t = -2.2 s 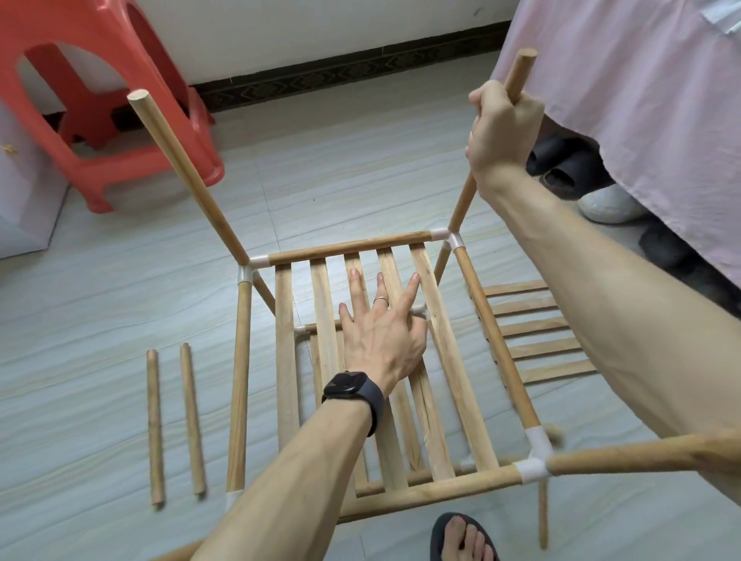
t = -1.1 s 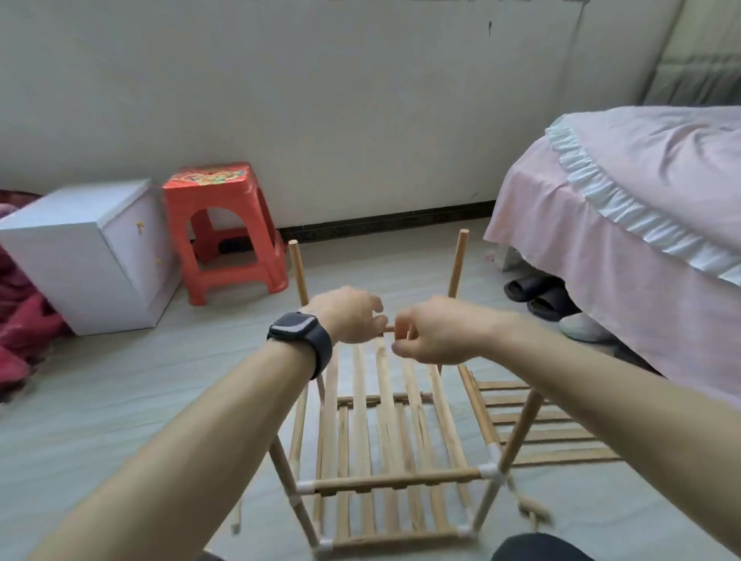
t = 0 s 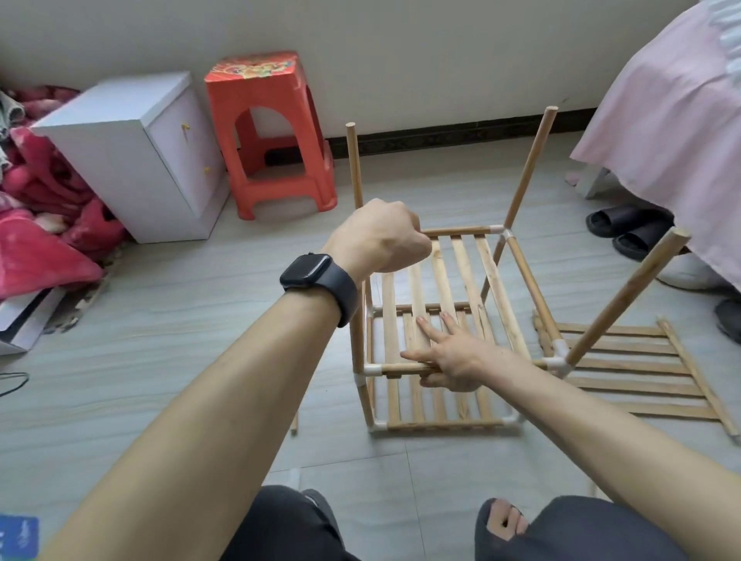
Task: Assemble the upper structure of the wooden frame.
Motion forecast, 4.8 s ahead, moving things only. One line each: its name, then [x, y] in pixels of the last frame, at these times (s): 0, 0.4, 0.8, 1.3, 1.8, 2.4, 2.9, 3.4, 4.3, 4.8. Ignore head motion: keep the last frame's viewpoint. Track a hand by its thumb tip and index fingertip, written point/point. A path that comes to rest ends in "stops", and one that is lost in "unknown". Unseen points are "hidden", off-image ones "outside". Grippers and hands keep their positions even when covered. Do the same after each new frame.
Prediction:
wooden slatted rack frame: [446, 312] [446, 306] [442, 298] [441, 289] [445, 287] [439, 286] stops
white plastic corner connector: hidden hidden hidden hidden hidden [265, 513] [266, 488] [198, 310] [352, 206] [362, 207]
white plastic corner connector: hidden hidden hidden hidden hidden [281, 482] [280, 468] [238, 333] [439, 312] [421, 309]
left hand: [412, 237]/[414, 245] [405, 230]/[410, 239] [388, 227]/[391, 238] [385, 199]/[393, 211] [273, 256]/[273, 236] [257, 498]/[265, 468] [270, 503]/[265, 488] [222, 314]/[207, 322] [368, 208]/[359, 225] [383, 217]/[364, 215]
right hand: [423, 380]/[400, 349] [426, 373]/[403, 340] [420, 360]/[402, 333] [421, 350]/[403, 322] [387, 325]/[394, 328] [287, 455]/[295, 440] [278, 469]/[285, 461] [244, 327]/[242, 341] [438, 308]/[440, 300] [366, 184]/[359, 202]

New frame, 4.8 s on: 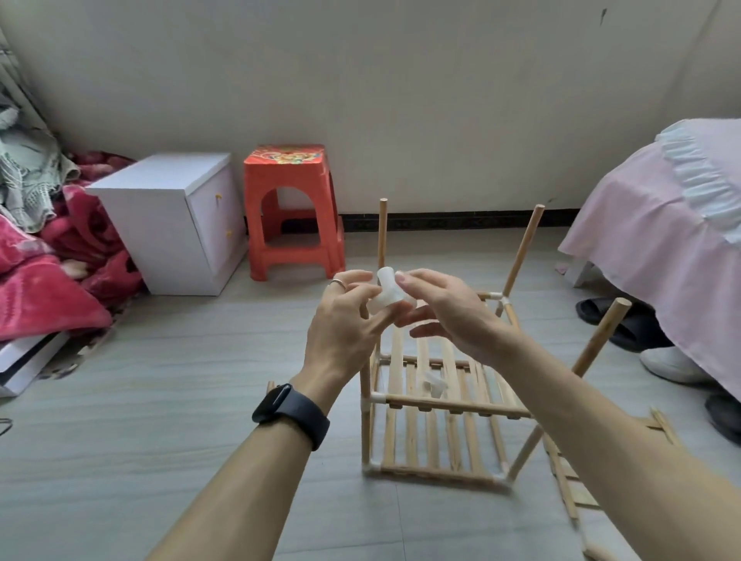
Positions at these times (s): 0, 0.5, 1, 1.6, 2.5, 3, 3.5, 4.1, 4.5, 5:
wooden slatted rack frame: [446, 364] [446, 364] [446, 364] [446, 364] [446, 359] [460, 358] stops
white plastic corner connector: [389, 290] [382, 281] [372, 275] [365, 284] stops
white plastic corner connector: [434, 383] [434, 383] [434, 383] [434, 383] [440, 373] [519, 332] [552, 311] [600, 310] [626, 316] [650, 279]
left hand: [408, 301]/[387, 295] [385, 297]/[376, 281] [339, 287]/[364, 286] [361, 275]/[371, 293] [402, 417]/[406, 396] [513, 316]/[506, 319] [526, 309]/[531, 304] [586, 315]/[579, 312] [592, 300]/[587, 302] [590, 287]/[580, 290]
right hand: [395, 273]/[385, 284] [398, 284]/[399, 281] [391, 259]/[389, 267] [380, 275]/[382, 289] [433, 374]/[437, 367] [504, 338]/[507, 317] [558, 325]/[559, 314] [599, 313]/[598, 305] [634, 302]/[632, 289] [626, 295]/[657, 271]

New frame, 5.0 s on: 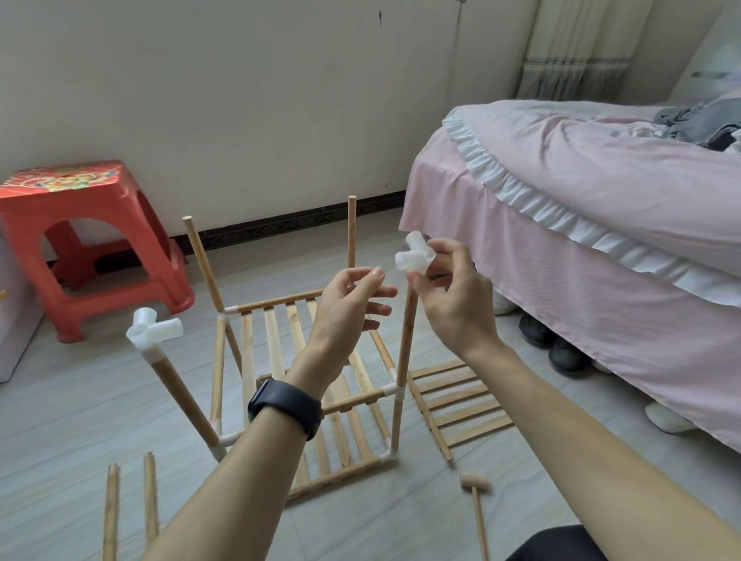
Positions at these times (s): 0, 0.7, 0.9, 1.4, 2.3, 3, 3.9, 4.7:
wooden slatted rack frame: [303, 364] [305, 366] [304, 369] [304, 368] [305, 366] [308, 363] [318, 363] [311, 369]
white plastic corner connector: [415, 254] [409, 263] [404, 265] [404, 268] [405, 268] [397, 266] [417, 267] [407, 271]
left hand: [380, 271]/[379, 273] [348, 398]/[334, 375] [347, 399]/[333, 375] [348, 399]/[334, 375] [347, 399]/[333, 377] [348, 398]/[334, 375] [346, 399]/[332, 377] [340, 422]/[328, 384]
right hand: [410, 271]/[427, 244] [413, 271]/[417, 259] [410, 273]/[413, 263] [405, 274]/[417, 268] [399, 270]/[412, 245] [401, 250]/[392, 276] [386, 274]/[393, 287] [388, 302]/[397, 291]

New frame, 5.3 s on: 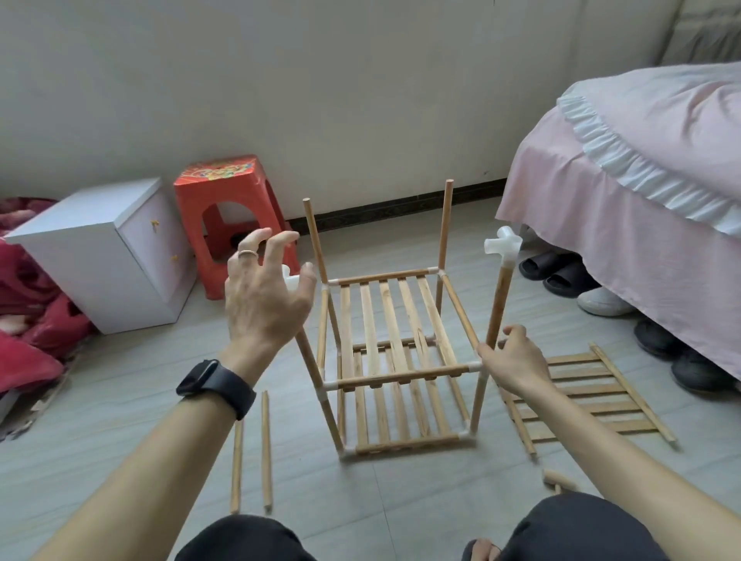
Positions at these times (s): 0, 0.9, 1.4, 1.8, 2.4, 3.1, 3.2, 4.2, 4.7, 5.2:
wooden slatted rack frame: [391, 338] [362, 335] [374, 321] [396, 329] [412, 335] [374, 340] [378, 338] [371, 340] stops
white plastic corner connector: hidden hidden hidden hidden hidden hidden hidden outside [205, 524] [198, 420]
white plastic corner connector: hidden hidden hidden hidden hidden hidden hidden hidden outside [318, 430]
left hand: [308, 266]/[296, 240] [350, 259]/[348, 236] [258, 258]/[258, 251] [370, 286]/[380, 279] [315, 288]/[319, 297] [304, 380]/[303, 375] [304, 376]/[304, 370] outside outside [213, 425]/[211, 416]
right hand: [480, 342]/[505, 330] [427, 335]/[408, 343] [440, 325]/[445, 338] [398, 349]/[401, 342] [491, 347]/[495, 355] [458, 351]/[463, 356] [460, 352]/[464, 356] [234, 560]/[242, 533] outside [309, 439]/[310, 428]

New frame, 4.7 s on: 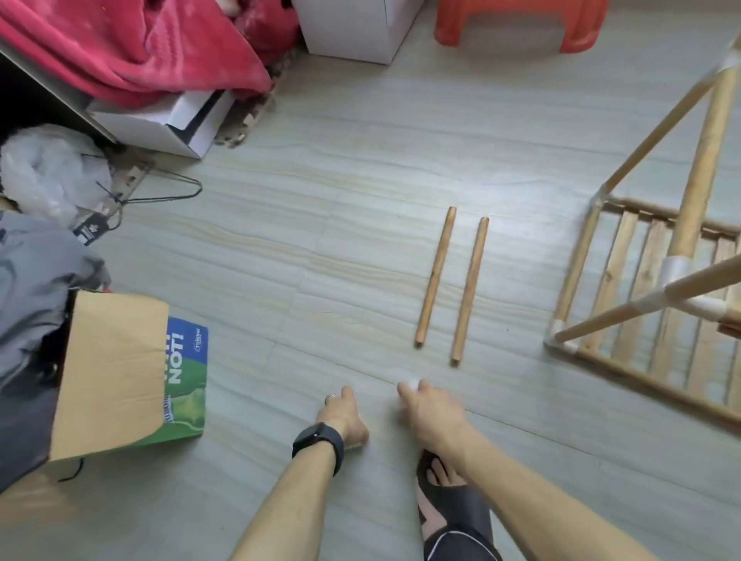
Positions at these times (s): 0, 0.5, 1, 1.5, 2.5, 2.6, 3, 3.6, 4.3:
white plastic corner connector: [412, 371] [466, 263] hidden hidden hidden hidden hidden hidden hidden
white plastic corner connector: [411, 385] [637, 372] outside hidden hidden hidden hidden outside outside
left hand: [360, 431]/[349, 407] [484, 282]/[480, 264] unknown
right hand: [416, 403]/[407, 391] [651, 403]/[633, 366] outside unknown

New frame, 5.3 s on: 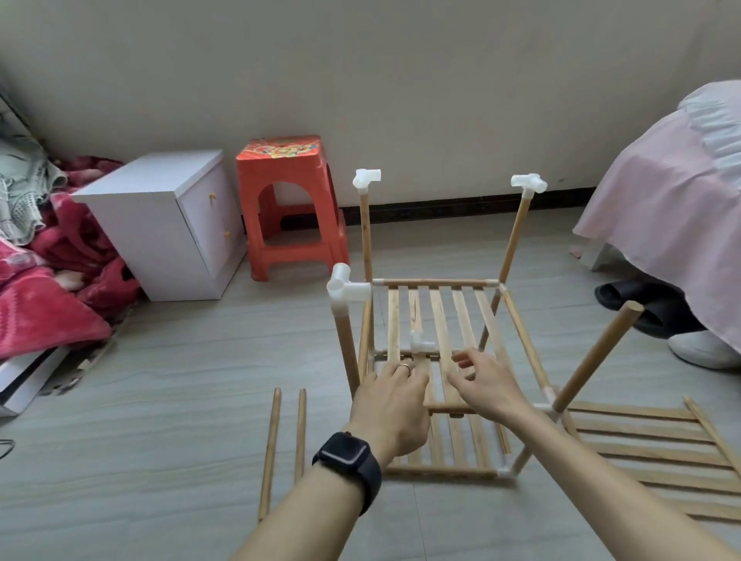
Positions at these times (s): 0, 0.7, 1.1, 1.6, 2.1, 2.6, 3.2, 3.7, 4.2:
wooden slatted rack frame: [446, 359] [422, 369] [446, 376] stops
white plastic corner connector: [421, 344] [453, 337] [528, 306] [596, 328] [573, 311] [582, 311] [570, 313] [571, 320] [582, 325]
left hand: [424, 399]/[425, 373] [356, 400]/[358, 401] [495, 283]/[517, 289] [568, 323]/[570, 298] [572, 330]/[556, 312] [612, 337]/[570, 312] [557, 317]/[541, 293] [556, 326]/[551, 304] [586, 312]/[578, 285]
right hand: [447, 368]/[452, 355] [444, 347]/[452, 317] [541, 312]/[515, 286] [623, 295]/[589, 319] [595, 289]/[577, 291] [612, 292]/[583, 287] [581, 343]/[569, 319] [563, 346]/[564, 331] [572, 347]/[566, 337]

